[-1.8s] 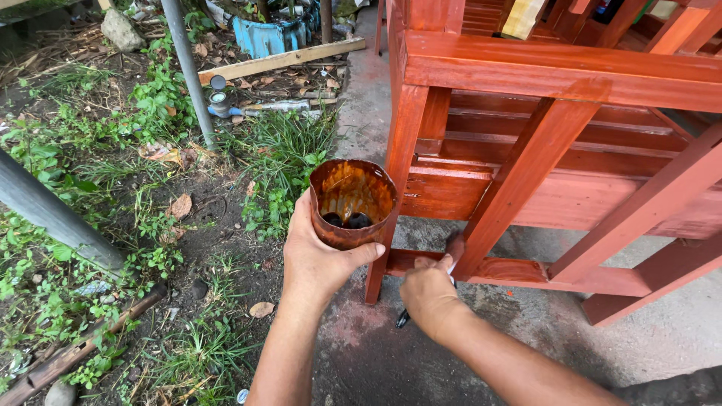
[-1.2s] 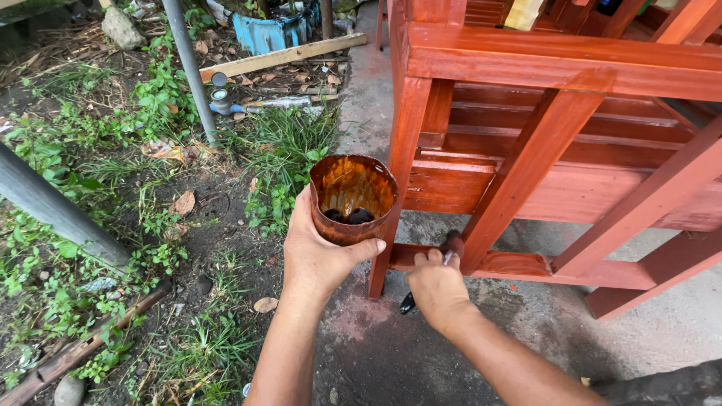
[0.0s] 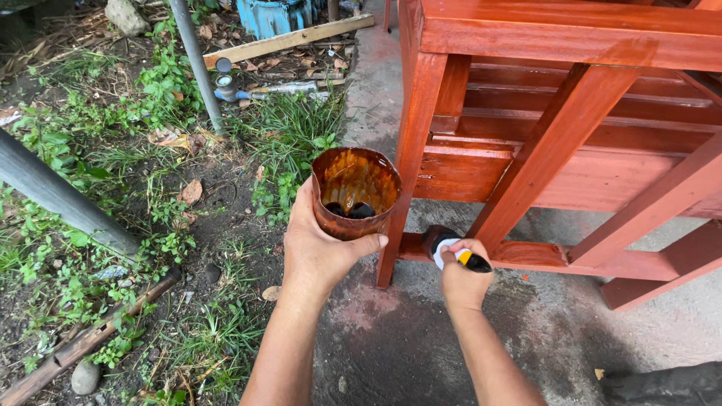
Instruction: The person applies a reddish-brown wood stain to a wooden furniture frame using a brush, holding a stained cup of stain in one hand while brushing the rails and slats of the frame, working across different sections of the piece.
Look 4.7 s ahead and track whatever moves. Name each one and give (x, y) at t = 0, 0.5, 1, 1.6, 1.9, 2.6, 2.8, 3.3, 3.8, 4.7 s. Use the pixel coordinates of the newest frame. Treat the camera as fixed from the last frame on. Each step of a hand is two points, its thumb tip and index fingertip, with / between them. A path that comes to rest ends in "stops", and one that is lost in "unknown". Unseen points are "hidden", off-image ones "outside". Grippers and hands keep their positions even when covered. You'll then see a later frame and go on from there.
brown-stained cup: (355, 193) (370, 195) (381, 197) stops
paintbrush with black and yellow handle: (453, 251) (433, 288) (436, 297) (522, 306) (479, 294) (467, 301) (412, 292) (413, 291) (434, 241) (415, 249)
left hand: (385, 241)/(330, 171) (398, 246)/(349, 175) (409, 248)/(358, 176) (410, 251)/(363, 178) (405, 252)/(356, 179) (407, 253)/(357, 179) (407, 253)/(358, 179) stops
right hand: (445, 245)/(453, 249) (424, 291)/(435, 297) (433, 305)/(436, 303) (511, 304)/(522, 309) (470, 292)/(477, 298) (459, 302)/(465, 301) (408, 302)/(410, 299) (408, 298)/(413, 297) (423, 235)/(433, 236) (411, 262)/(407, 254)

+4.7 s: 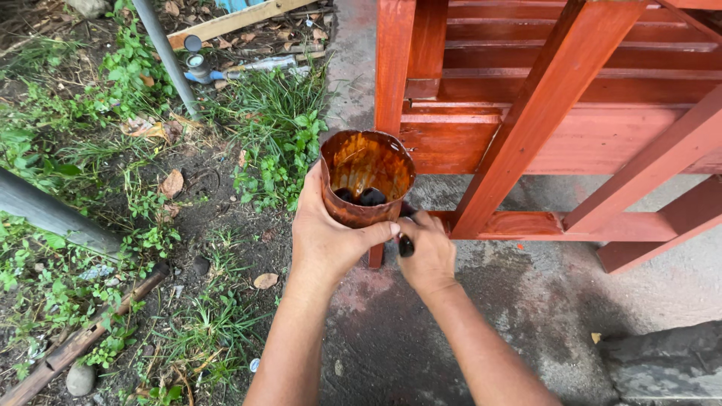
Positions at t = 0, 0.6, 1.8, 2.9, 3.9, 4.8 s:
brown-stained cup: (365, 177) (362, 176) (359, 172) (334, 185) (337, 179) (361, 198)
paintbrush with black and yellow handle: (406, 226) (420, 226) (433, 228) (418, 265) (386, 246) (494, 146)
left hand: (399, 230)/(343, 153) (392, 229)/(336, 155) (392, 228)/(336, 151) (366, 236)/(312, 162) (369, 224)/(310, 158) (388, 244)/(329, 173)
right hand: (402, 239)/(398, 231) (409, 249)/(404, 231) (424, 229)/(431, 227) (414, 257)/(427, 258) (395, 258)/(388, 253) (487, 171)/(479, 166)

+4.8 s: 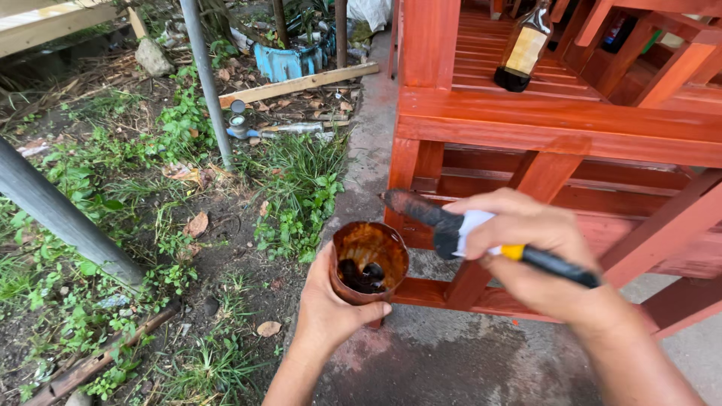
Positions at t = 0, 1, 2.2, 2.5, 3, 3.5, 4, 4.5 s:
brown-stained cup: (368, 262) (486, 290) (437, 267) (430, 269) (444, 271) (444, 271) (439, 271) (460, 266)
paintbrush with black and yellow handle: (479, 237) (583, 288) (554, 263) (597, 269) (555, 206) (546, 221) (613, 233) (574, 262)
left hand: (389, 307)/(343, 237) (495, 345)/(474, 262) (448, 320)/(427, 242) (442, 322)/(418, 245) (459, 328)/(433, 244) (459, 328)/(431, 243) (453, 327)/(425, 242) (474, 325)/(446, 239)
right hand: (474, 256)/(466, 253) (578, 305)/(588, 297) (544, 270)/(561, 272) (591, 279)/(597, 273) (537, 205)/(551, 201) (541, 228)/(544, 220) (607, 238)/(610, 231) (565, 266)/(578, 268)

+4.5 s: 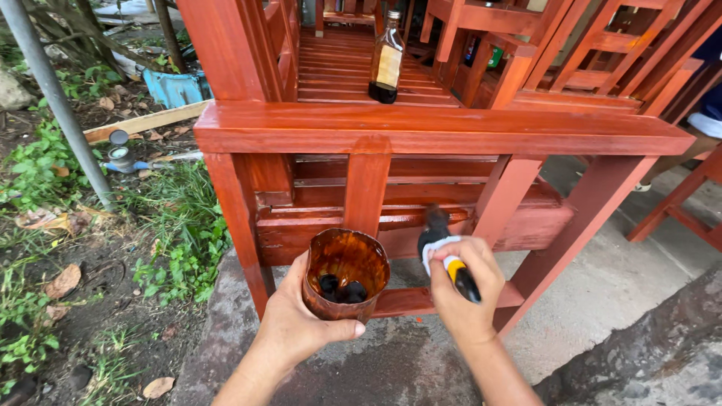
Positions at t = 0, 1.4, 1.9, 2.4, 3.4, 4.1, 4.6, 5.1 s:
paintbrush with black and yellow handle: (444, 254) (455, 292) (451, 287) (481, 286) (441, 284) (430, 290) (479, 285) (451, 306)
right hand: (439, 258)/(447, 258) (444, 312)/(446, 303) (445, 296)/(446, 292) (478, 293)/(484, 291) (438, 295)/(440, 293) (424, 300)/(427, 302) (475, 292)/(478, 294) (447, 319)/(451, 315)

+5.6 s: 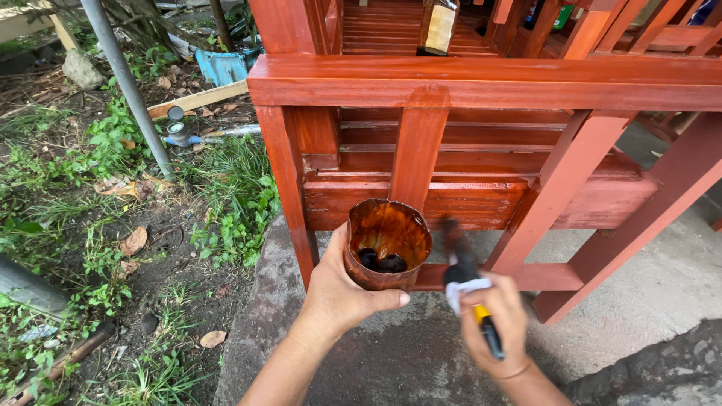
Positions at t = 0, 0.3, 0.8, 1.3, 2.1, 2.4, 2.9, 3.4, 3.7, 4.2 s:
brown-stained cup: (387, 245) (385, 241) (394, 243) (390, 242) (421, 216) (421, 212) (420, 216) (423, 218) (419, 219) (425, 220)
paintbrush with black and yellow handle: (467, 286) (477, 270) (490, 270) (514, 270) (564, 194) (576, 182) (545, 194) (522, 225) (541, 233) (556, 229)
left hand: (408, 300)/(366, 219) (404, 297)/(362, 217) (414, 300)/(373, 218) (410, 296)/(369, 218) (438, 271)/(400, 193) (438, 268)/(401, 191) (439, 270)/(399, 192) (440, 273)/(403, 194) (437, 274)/(399, 196) (442, 278)/(400, 197)
right hand: (468, 301)/(471, 300) (473, 283)/(476, 281) (486, 283)/(490, 281) (511, 286)/(514, 282) (555, 206)/(558, 202) (572, 193)/(578, 191) (537, 224)/(518, 219) (512, 257)/(496, 253) (532, 248)/(540, 241) (547, 238)/(560, 241)

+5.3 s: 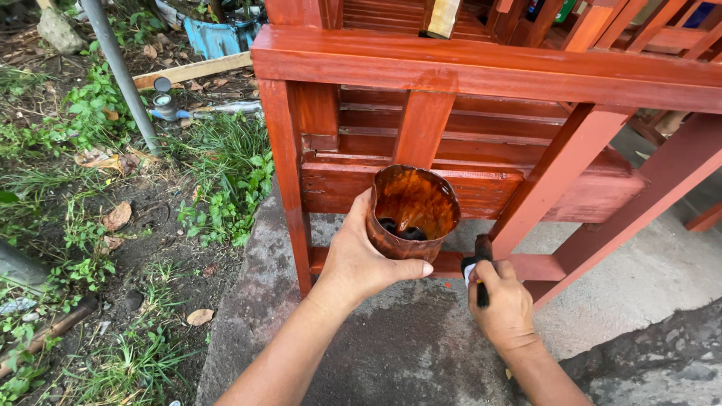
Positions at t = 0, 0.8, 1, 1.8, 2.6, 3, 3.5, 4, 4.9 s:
brown-stained cup: (413, 214) (412, 216) (407, 218) (402, 218) (402, 224) (400, 224) (411, 226) (403, 224) (392, 227)
paintbrush with black and yellow handle: (478, 270) (489, 249) (474, 267) (439, 265) (429, 275) (447, 283) (453, 253) (452, 263) (491, 251)
left hand: (428, 271)/(387, 188) (428, 273)/(387, 188) (423, 274)/(386, 191) (421, 273)/(377, 194) (416, 279)/(376, 201) (414, 280)/(376, 200) (428, 281)/(388, 199) (419, 280)/(378, 199) (407, 279)/(369, 203)
right hand: (475, 278)/(477, 273) (491, 257)/(491, 251) (475, 265)/(473, 259) (432, 263)/(440, 261) (428, 296)/(420, 274) (442, 302)/(430, 283) (453, 271)/(444, 262) (451, 295)/(442, 268) (484, 258)/(488, 257)

